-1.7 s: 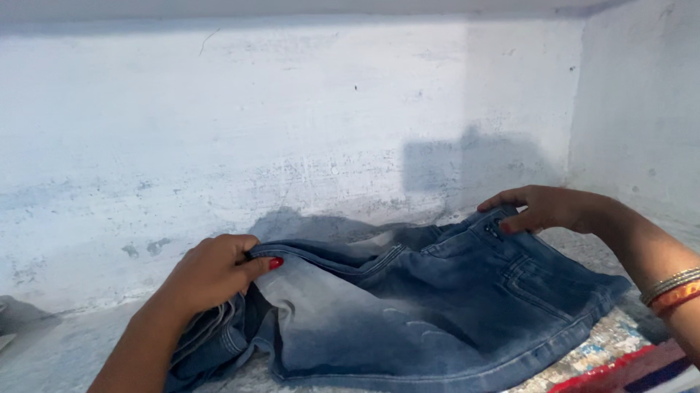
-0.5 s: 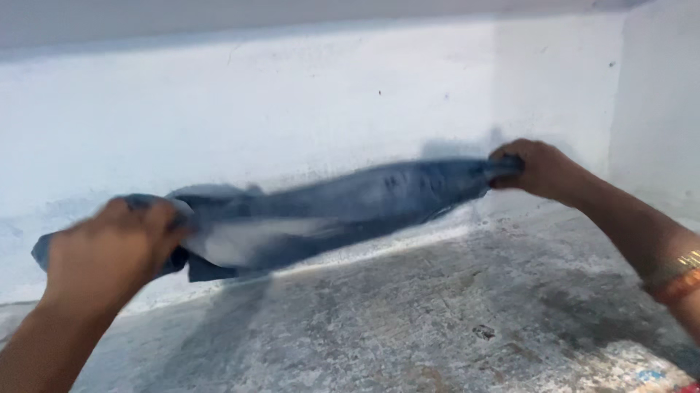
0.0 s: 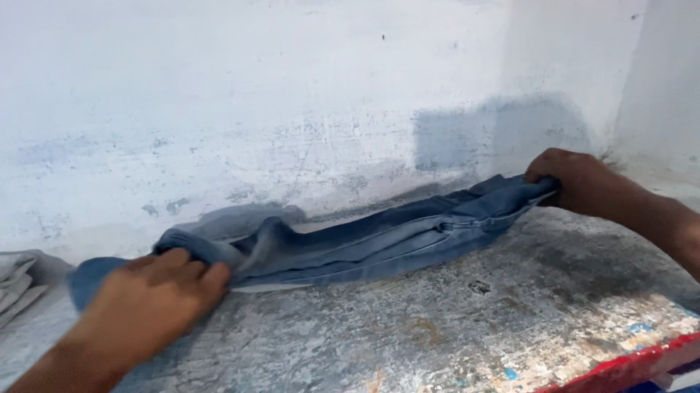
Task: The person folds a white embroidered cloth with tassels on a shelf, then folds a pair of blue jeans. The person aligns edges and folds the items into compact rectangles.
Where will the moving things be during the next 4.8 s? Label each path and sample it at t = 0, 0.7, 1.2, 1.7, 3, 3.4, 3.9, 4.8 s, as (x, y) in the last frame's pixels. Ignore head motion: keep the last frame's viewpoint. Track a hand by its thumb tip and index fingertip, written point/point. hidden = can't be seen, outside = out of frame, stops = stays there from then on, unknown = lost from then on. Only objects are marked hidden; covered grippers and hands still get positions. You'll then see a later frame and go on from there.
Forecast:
blue jeans: (312, 254) (314, 265) (321, 281) (256, 268) (247, 278) (258, 274) (250, 290) (246, 281)
left hand: (195, 302)/(205, 288) (202, 311)/(206, 284) (5, 316)/(15, 297) (43, 208)/(26, 180) outside (74, 323)/(90, 293) (117, 363)/(128, 327) (31, 345)/(28, 321)
right hand: (533, 204)/(533, 191) (521, 232)/(489, 226) (213, 314)/(201, 264) (190, 341)/(179, 312) (186, 365)/(171, 341) (181, 359)/(165, 352) (194, 364)/(186, 351) (212, 355)/(201, 347)

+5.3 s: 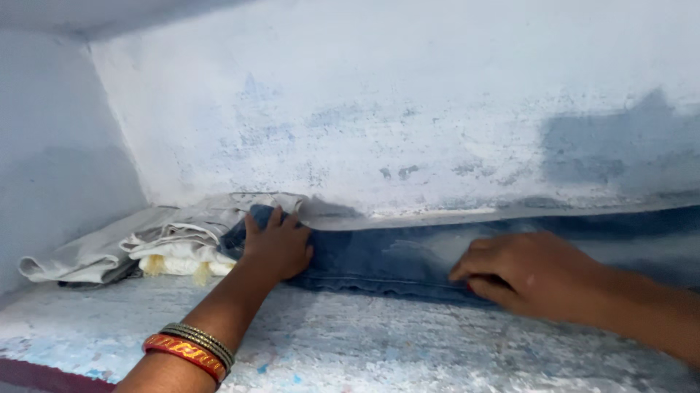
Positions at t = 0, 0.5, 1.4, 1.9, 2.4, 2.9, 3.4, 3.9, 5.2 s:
blue jeans: (503, 238) (514, 269) (541, 268) (542, 269) (535, 268) (535, 269) (536, 269) (522, 277) (534, 262)
left hand: (315, 248)/(308, 232) (478, 270)/(461, 243) (519, 246)/(501, 236) (526, 250)/(523, 220) (536, 219)/(505, 228) (527, 230)/(506, 220) (532, 237)/(497, 241) (464, 234)/(456, 228) (509, 238)/(500, 218)
right hand: (470, 294)/(454, 284) (525, 220)/(514, 221) (683, 235)/(653, 220) (606, 232)/(585, 221) (602, 223)/(586, 217) (585, 227)/(584, 225) (593, 244)/(582, 237) (592, 223)/(583, 221) (669, 208)/(660, 189)

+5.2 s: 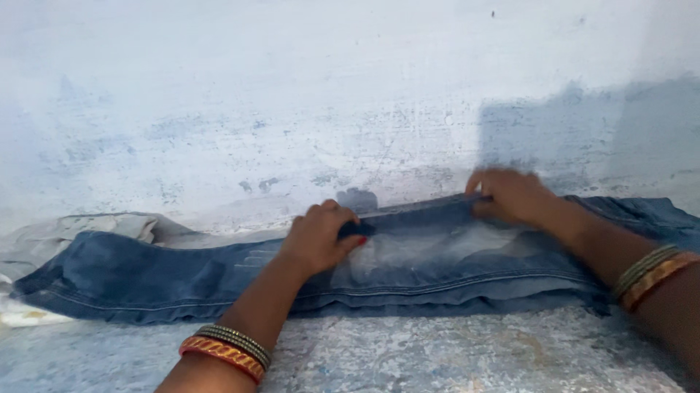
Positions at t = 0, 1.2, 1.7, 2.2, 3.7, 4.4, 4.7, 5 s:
blue jeans: (383, 262) (391, 264) (404, 259) (392, 265) (441, 264) (416, 267) stops
left hand: (357, 243)/(352, 225) (424, 285)/(409, 247) (435, 280)/(412, 239) (562, 276)/(528, 235) (415, 270)/(390, 244) (181, 292)/(145, 311) (164, 283)/(133, 278) (349, 268)/(324, 240)
right hand: (479, 208)/(474, 192) (544, 274)/(535, 276) (677, 218)/outside (650, 220)/(675, 204) (467, 271)/(443, 241) (442, 277)/(419, 257) stops

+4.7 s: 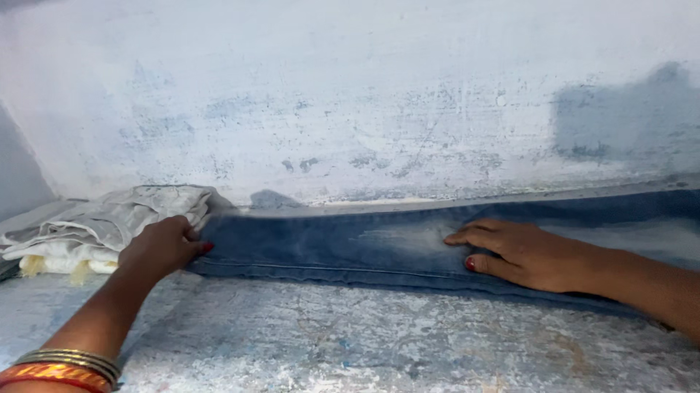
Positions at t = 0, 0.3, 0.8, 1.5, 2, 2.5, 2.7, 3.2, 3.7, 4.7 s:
blue jeans: (443, 251) (444, 251) (446, 249) (433, 243) (437, 234) (472, 244) (473, 242) (487, 247) stops
left hand: (212, 246)/(188, 239) (372, 245)/(352, 218) (290, 250)/(291, 231) (224, 248)/(188, 246) (242, 192)/(226, 196) (394, 225)/(389, 195) (395, 216)/(396, 191) (378, 251)/(371, 223) (363, 271)/(364, 239) (346, 235)/(342, 229)
right hand: (467, 263)/(446, 243) (470, 264)/(451, 244) (470, 266)/(452, 246) (463, 263)/(447, 246) (400, 280)/(387, 253) (415, 203)/(405, 230) (408, 216)/(410, 228) (419, 235)/(439, 214) (428, 230)/(452, 197) (435, 236)/(451, 196)

